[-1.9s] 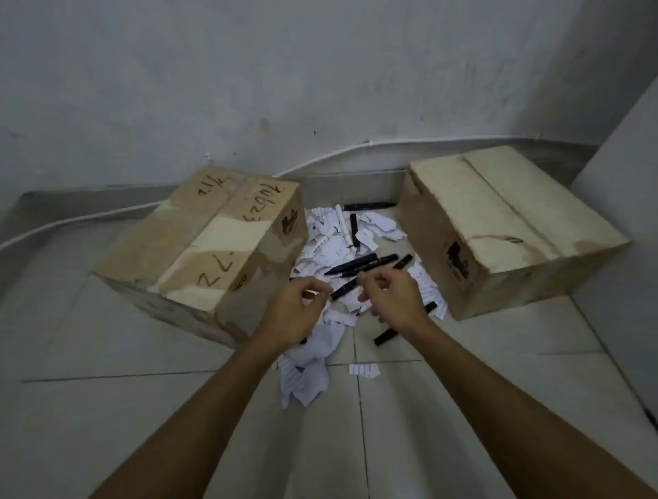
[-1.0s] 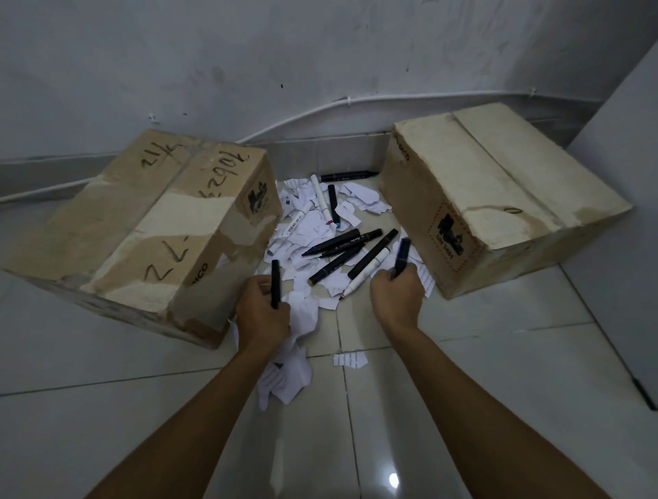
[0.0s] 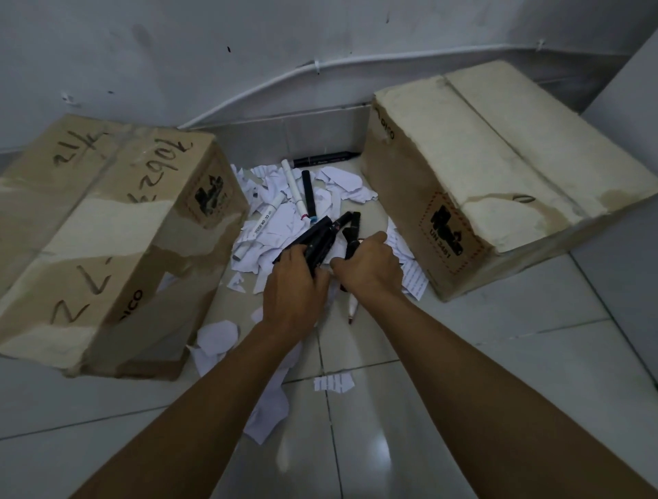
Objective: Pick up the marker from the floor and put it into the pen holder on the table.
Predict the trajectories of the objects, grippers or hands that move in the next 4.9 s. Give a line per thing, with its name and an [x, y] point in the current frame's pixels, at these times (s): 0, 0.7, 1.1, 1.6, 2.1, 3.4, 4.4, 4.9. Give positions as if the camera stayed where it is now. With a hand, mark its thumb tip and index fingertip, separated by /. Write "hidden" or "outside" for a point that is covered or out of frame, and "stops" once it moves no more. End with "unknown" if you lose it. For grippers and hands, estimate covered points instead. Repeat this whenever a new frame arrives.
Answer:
bunch of black markers with red mark: [315, 252] [311, 236] [391, 119] hidden hidden hidden hidden hidden
bunch of black markers with yellow-green tip: [353, 252] [382, 254] [529, 117] hidden hidden hidden hidden hidden
left hand: [317, 266]/[310, 258] [326, 261]/[326, 255] [429, 95]/[420, 155] unknown
right hand: [337, 253]/[370, 243] [358, 243]/[362, 257] [483, 128]/[499, 139] unknown

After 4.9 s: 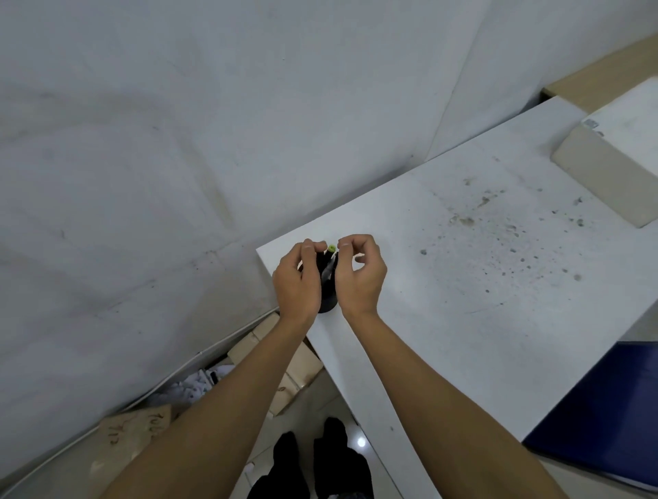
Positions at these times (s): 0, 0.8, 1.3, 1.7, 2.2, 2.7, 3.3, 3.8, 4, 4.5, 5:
bunch of white and black markers: [208, 388] [208, 388] [208, 388] [208, 388] [208, 388] [208, 388] [206, 393] [201, 390] [200, 387] [204, 380] [218, 400]
bunch of black markers with grey tip: [217, 362] [217, 362] [217, 362] [217, 362] [217, 362] [217, 362] [216, 365] [216, 382] [219, 374] [227, 401] [236, 414]
left hand: [304, 246]/[326, 248] [180, 364]/[212, 364] [69, 498]/[91, 495] [144, 464]/[156, 459] [193, 435]/[200, 431] [205, 408]/[207, 403] [202, 403]/[200, 394] [192, 392]/[194, 391] [199, 383]/[200, 384] [207, 385]/[200, 386] [225, 402]/[215, 405]
right hand: [345, 243]/[341, 247] [243, 339]/[239, 350] [140, 458]/[135, 471] [176, 430]/[172, 436] [218, 411]/[216, 414] [216, 383]/[213, 375] [216, 368]/[215, 362] [212, 386]/[219, 383] [214, 379]/[219, 378] [229, 404]/[229, 403] [239, 417]/[236, 411]

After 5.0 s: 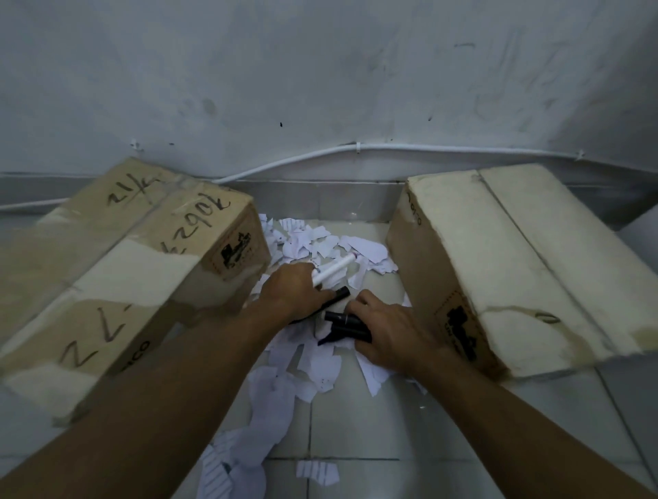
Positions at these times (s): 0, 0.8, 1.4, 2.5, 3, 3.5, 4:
bunch of white and black markers: [324, 280] [332, 236] [355, 216] hidden hidden hidden hidden
bunch of black markers with grey tip: [347, 326] [393, 260] [446, 219] hidden hidden hidden hidden
left hand: [338, 288]/[314, 285] [344, 239]/[333, 236] [381, 204]/[364, 201] unknown
right hand: [352, 337]/[351, 320] [369, 257]/[370, 261] [415, 211]/[420, 213] unknown

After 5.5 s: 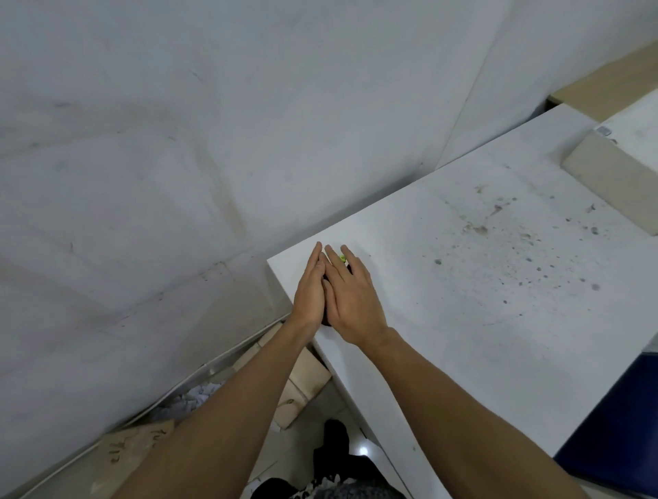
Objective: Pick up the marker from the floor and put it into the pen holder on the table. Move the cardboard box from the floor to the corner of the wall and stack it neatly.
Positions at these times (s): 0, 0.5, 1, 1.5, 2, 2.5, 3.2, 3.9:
brown cardboard box with handwriting: [134, 448] [134, 448] [134, 448] [134, 448] [134, 448] [134, 448] [134, 448] [143, 479]
left hand: [319, 261]/[322, 243] [319, 261]/[320, 252] [261, 314]/[273, 312] outside outside outside [120, 496]/[123, 490] [127, 485]/[91, 497]
right hand: [326, 279]/[322, 255] [339, 276]/[331, 258] [288, 323]/[281, 316] outside outside outside [145, 471]/[154, 445] [153, 477]/[163, 447]

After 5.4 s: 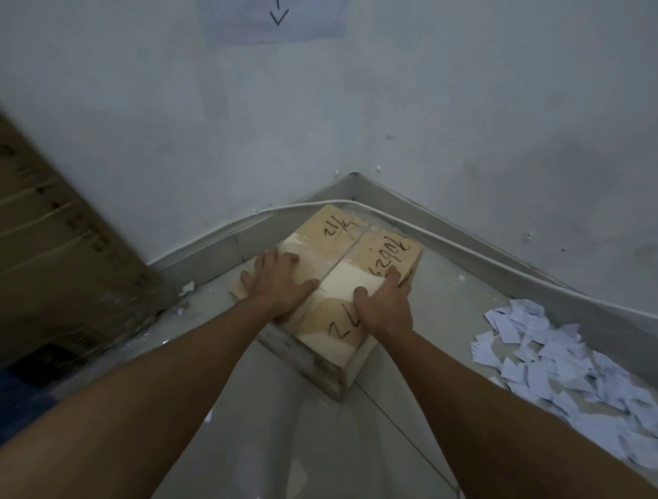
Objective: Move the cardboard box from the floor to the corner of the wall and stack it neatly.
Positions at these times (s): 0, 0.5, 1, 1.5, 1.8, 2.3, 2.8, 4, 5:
brown cardboard box with handwriting: [329, 293] [330, 305] [337, 238] [341, 201] [347, 199] [374, 325] stops
left hand: [318, 281]/[296, 255] [360, 360]/[327, 286] [348, 296]/[337, 253] [348, 262]/[342, 228] [349, 262]/[346, 231] [357, 251]/[355, 250] [470, 254]/[465, 263] outside outside
right hand: [360, 288]/[393, 267] [360, 297]/[381, 276] [359, 260]/[381, 244] [360, 232]/[384, 221] [364, 236]/[387, 224] [391, 243]/[385, 248] [523, 253]/[513, 261] outside outside

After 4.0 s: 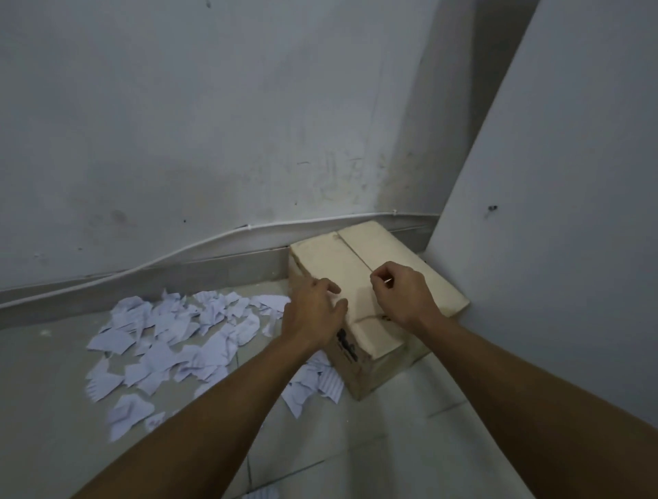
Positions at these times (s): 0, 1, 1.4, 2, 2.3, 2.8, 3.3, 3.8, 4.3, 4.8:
cardboard box with plain pale top: [372, 300] [368, 301] [323, 279] [99, 325] outside outside outside outside outside outside
left hand: [345, 298]/[339, 291] [341, 279]/[307, 263] [275, 250]/[244, 234] outside outside outside outside outside outside unknown
right hand: [375, 277]/[372, 281] [401, 265]/[428, 266] [362, 230]/[390, 235] [152, 239]/[192, 236] outside/[3, 234] outside outside outside outside outside

